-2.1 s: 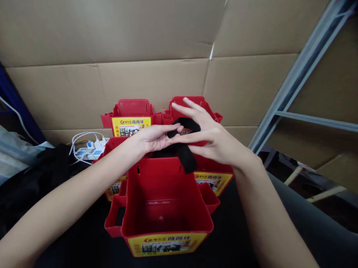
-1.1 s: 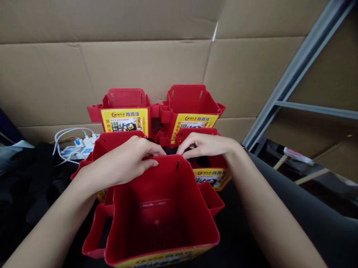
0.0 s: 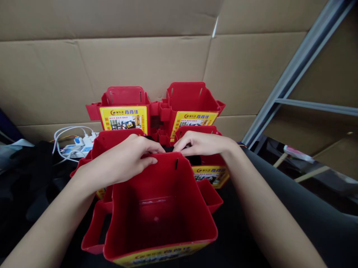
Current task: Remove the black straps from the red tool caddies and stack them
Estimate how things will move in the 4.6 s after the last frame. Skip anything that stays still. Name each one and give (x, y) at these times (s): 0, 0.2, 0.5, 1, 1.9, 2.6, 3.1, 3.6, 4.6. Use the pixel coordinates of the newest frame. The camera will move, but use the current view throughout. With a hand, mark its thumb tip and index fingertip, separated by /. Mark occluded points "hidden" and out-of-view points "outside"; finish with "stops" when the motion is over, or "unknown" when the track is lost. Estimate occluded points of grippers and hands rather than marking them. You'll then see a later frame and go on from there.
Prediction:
black strap with metal rings: (187, 158) (184, 157) (186, 156) (172, 168) (130, 160) (134, 172) (155, 171) (134, 163) (146, 205)
red tool caddy with yellow label: (159, 208) (159, 208) (158, 208) (156, 209) (156, 210) (156, 208) (152, 209) (155, 209) (145, 215)
right hand: (177, 157)/(169, 162) (178, 158)/(167, 160) (188, 165)/(169, 149) (175, 163)/(173, 170) (174, 161)/(170, 166) (173, 166)/(170, 171) (169, 165)/(170, 170) (176, 168)/(173, 173) (147, 184)/(116, 170)

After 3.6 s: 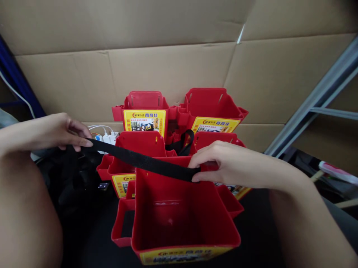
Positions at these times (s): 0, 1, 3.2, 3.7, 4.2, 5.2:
black strap with metal rings: (154, 165) (173, 205) hidden (201, 190) (203, 203) (204, 202)
red tool caddy with yellow label: (176, 211) (175, 214) (179, 211) (173, 208) (167, 210) (167, 212)
right hand: (196, 173)/(193, 178) (174, 185)/(148, 169) (178, 157)/(165, 150) (157, 167)/(149, 176) (150, 160)/(140, 155) (150, 155)/(140, 162)

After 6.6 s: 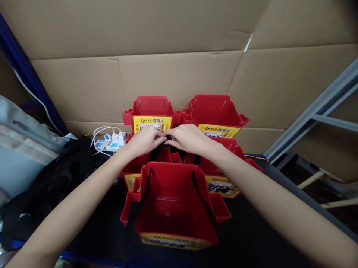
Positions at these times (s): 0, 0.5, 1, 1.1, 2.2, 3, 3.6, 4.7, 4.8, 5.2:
black strap with metal rings: (163, 144) (165, 146) (166, 145) (168, 146) (195, 148) (169, 148) (188, 130) (178, 127) (177, 133) (177, 129)
left hand: (165, 140)/(161, 145) (160, 147)/(160, 148) (160, 149)/(159, 149) (155, 150)/(156, 151) (176, 146)/(171, 127) (176, 128)/(173, 134) (175, 125)/(175, 123) (166, 129)/(167, 128) (165, 133)/(166, 131) (178, 128)/(179, 129)
right hand: (169, 142)/(165, 136) (170, 149)/(169, 143) (178, 139)/(178, 139) (183, 139)/(184, 138) (228, 138)/(219, 136) (196, 153)/(195, 148) (203, 140)/(211, 148) (200, 131)/(190, 120) (199, 138)/(190, 126) (181, 133)/(173, 126)

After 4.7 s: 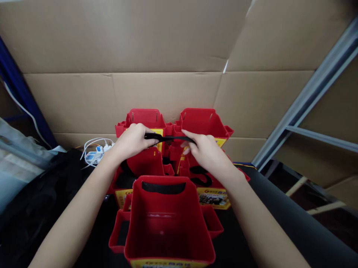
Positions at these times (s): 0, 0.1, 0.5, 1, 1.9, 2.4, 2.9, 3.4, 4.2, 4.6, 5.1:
black strap with metal rings: (169, 138) (168, 144) (167, 140) (166, 143) (168, 146) (169, 144) (167, 148) (168, 147) (164, 148) (164, 149) (168, 149)
left hand: (157, 141)/(158, 140) (156, 144)/(158, 143) (168, 139)/(169, 141) (166, 145)/(164, 148) (169, 141)/(166, 145) (168, 140)/(166, 141) (169, 143)/(166, 144) (167, 145)/(166, 145) (160, 149)/(160, 149) (161, 151)/(160, 150) (161, 150)/(164, 147)
right hand: (190, 142)/(180, 131) (189, 148)/(180, 137) (171, 145)/(164, 137) (174, 147)/(166, 136) (173, 140)/(172, 140) (173, 140)/(172, 137) (169, 145)/(169, 142) (173, 145)/(171, 146) (170, 149)/(168, 150) (171, 148)/(169, 150) (173, 144)/(176, 145)

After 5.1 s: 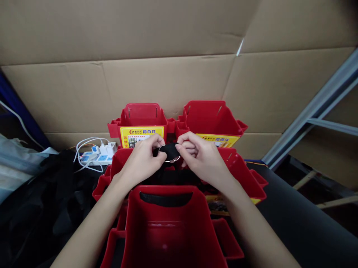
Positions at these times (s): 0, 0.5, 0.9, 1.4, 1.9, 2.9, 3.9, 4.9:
black strap with metal rings: (170, 152) (169, 155) (166, 151) (172, 154) (174, 147) (175, 157) (176, 160) (178, 157)
left hand: (161, 153)/(165, 148) (173, 153)/(173, 148) (168, 146)/(165, 142) (159, 153)/(169, 151) (153, 151)/(169, 146) (161, 160)/(177, 156) (165, 163)/(187, 152) (173, 157)/(171, 156)
right hand: (176, 146)/(179, 147) (172, 155)/(168, 146) (176, 146)/(173, 143) (181, 149)/(179, 144) (199, 139)/(195, 133) (189, 146)/(186, 148) (171, 160)/(163, 152) (172, 152)/(177, 148)

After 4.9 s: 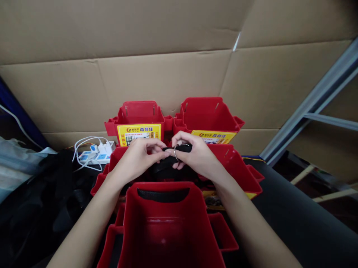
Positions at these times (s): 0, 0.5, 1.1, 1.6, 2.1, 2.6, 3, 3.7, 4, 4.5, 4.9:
black strap with metal rings: (175, 154) (165, 150) (158, 147) (162, 147) (166, 150) (173, 151) (174, 154) (167, 149) (164, 150) (155, 134) (151, 138)
left hand: (170, 154)/(168, 153) (149, 141)/(146, 146) (155, 133)/(151, 136) (148, 137)/(144, 139) (164, 150)/(163, 149) (169, 148)/(167, 150) (171, 155)/(164, 162) (162, 144)/(158, 149) (155, 146)/(153, 149) (129, 124)/(132, 123) (120, 115)/(124, 115)
right hand: (168, 149)/(174, 145) (176, 144)/(180, 146) (164, 158)/(165, 148) (171, 154)/(172, 142) (169, 156)/(167, 141) (172, 154)/(174, 146) (167, 154)/(175, 148) (177, 143)/(190, 153) (178, 141)/(193, 151) (190, 145)/(183, 142) (185, 139)/(166, 139)

